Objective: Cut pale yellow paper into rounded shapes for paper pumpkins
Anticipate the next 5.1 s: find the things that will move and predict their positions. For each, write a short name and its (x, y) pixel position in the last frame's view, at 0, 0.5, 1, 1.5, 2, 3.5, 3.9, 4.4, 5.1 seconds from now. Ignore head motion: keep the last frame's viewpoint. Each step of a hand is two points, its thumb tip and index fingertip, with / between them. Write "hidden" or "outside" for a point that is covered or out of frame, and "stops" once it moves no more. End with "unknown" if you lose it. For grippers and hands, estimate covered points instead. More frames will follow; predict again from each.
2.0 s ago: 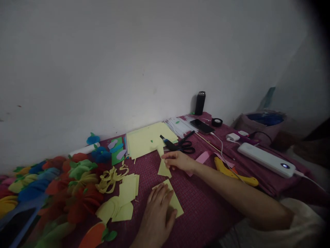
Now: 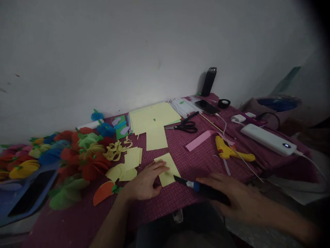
black and blue utility knife: (206, 191) (199, 201) (200, 193) (200, 191) (203, 190) (197, 181) (196, 181) (194, 180) (190, 175)
left hand: (158, 186)/(171, 169) (164, 182)/(167, 181) (168, 178)/(170, 172) (177, 181)/(179, 165) (177, 180)/(179, 163) (179, 184)/(178, 162) (172, 169)/(174, 155) (172, 171)/(173, 156) unknown
right hand: (218, 201)/(200, 181) (214, 211)/(193, 192) (210, 202)/(191, 185) (212, 200)/(193, 185) (216, 200)/(197, 184) (206, 188)/(191, 175) (206, 187)/(191, 174) (203, 186)/(188, 173) (198, 181)/(185, 168)

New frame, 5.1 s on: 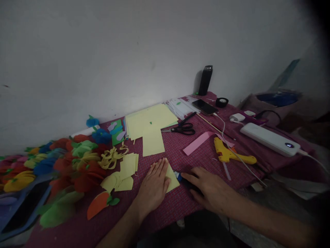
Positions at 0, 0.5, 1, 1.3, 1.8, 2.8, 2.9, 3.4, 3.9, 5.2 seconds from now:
black and blue utility knife: (188, 183) (189, 181) (185, 179) (187, 177) (187, 174) (192, 147) (183, 134) (177, 132) stops
pale yellow paper piece: (166, 176) (166, 176) (166, 176) (166, 176) (166, 176) (166, 176) (166, 176) (166, 176) (165, 179) (164, 168)
right hand: (196, 189)/(182, 176) (198, 187)/(185, 174) (193, 185)/(180, 171) (194, 183)/(182, 169) (192, 178)/(182, 166) (195, 152)/(188, 140) (186, 140)/(182, 131) (165, 154)/(164, 147) (168, 162)/(165, 163) (165, 159)/(171, 162)

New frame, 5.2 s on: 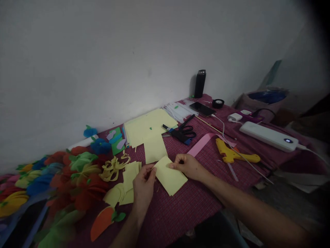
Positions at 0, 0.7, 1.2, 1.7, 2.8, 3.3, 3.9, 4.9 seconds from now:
pale yellow paper piece: (170, 174) (165, 173) (163, 172) (162, 169) (166, 176) (171, 168) (170, 178) (169, 175)
left hand: (156, 169)/(156, 166) (149, 166)/(152, 166) (148, 166)/(150, 165) (146, 165)/(147, 165) (153, 167)/(155, 166) (149, 166)/(148, 157) (161, 175)/(163, 166) (156, 173)/(158, 168)
right hand: (170, 164)/(177, 167) (172, 161)/(172, 168) (172, 162)/(172, 170) (173, 163)/(171, 170) (172, 168)/(174, 169) (172, 162)/(169, 166) (173, 170)/(167, 169) (178, 170)/(171, 174)

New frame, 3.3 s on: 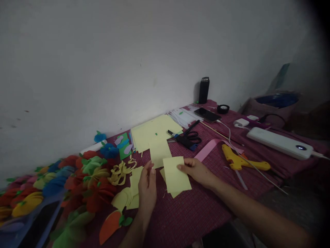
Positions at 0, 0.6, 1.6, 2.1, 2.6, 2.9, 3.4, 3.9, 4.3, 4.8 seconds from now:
pale yellow paper piece: (176, 174) (175, 183) (174, 180) (171, 176) (169, 171) (169, 171) (167, 181) (170, 182) (176, 187) (174, 185)
left hand: (155, 171)/(154, 163) (167, 181)/(168, 172) (162, 178)/(164, 173) (169, 178)/(159, 165) (154, 172)/(159, 169) (166, 176)/(171, 182) (168, 177)/(171, 176) (166, 177)/(171, 174) (174, 182)/(179, 188) (167, 178)/(172, 177)
right hand: (178, 168)/(175, 171) (179, 175)/(173, 174) (183, 176)/(177, 179) (179, 171)/(176, 165) (178, 172)/(180, 180) (177, 172)/(180, 180) (175, 181)/(179, 188) (175, 181)/(178, 185) (175, 178)/(178, 181) (176, 172)/(177, 174)

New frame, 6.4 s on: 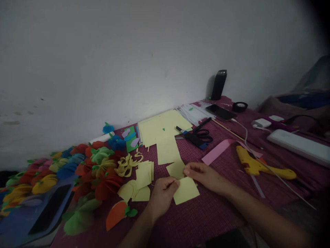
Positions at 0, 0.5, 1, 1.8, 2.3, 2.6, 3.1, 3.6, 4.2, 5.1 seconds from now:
pale yellow paper piece: (185, 189) (187, 193) (186, 192) (180, 189) (185, 198) (187, 181) (186, 192) (182, 193) (177, 173) (147, 173)
left hand: (178, 181)/(176, 193) (180, 182)/(179, 194) (178, 179)/(179, 188) (175, 179)/(174, 190) (181, 185)/(181, 195) (169, 177)/(171, 185) (179, 182)/(179, 193) unknown
right hand: (186, 171)/(188, 176) (185, 177)/(188, 182) (185, 176)/(187, 182) (188, 171)/(190, 177) (184, 182)/(186, 187) (189, 169)/(190, 174) (182, 179)/(185, 185) (189, 178)/(188, 180) (183, 169)/(185, 175) (184, 163)/(182, 161)

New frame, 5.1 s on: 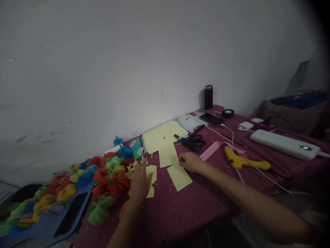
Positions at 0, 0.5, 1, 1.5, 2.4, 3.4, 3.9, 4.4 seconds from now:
pale yellow paper piece: (179, 176) (180, 176) (177, 172) (182, 182) (186, 183) (183, 180) (181, 177) (180, 174)
left hand: (152, 173)/(150, 162) (175, 184)/(180, 184) (173, 172)/(177, 172) (175, 176)/(177, 172) (174, 178)/(178, 175) (172, 179)/(177, 181) (177, 175)/(175, 171) (177, 175)/(178, 172)
right hand: (180, 164)/(179, 163) (178, 166)/(176, 163) (178, 166)/(178, 168) (185, 174)/(181, 174) (186, 175)/(182, 174) (186, 174)/(186, 179) (185, 176)/(183, 172) (184, 172)/(185, 176)

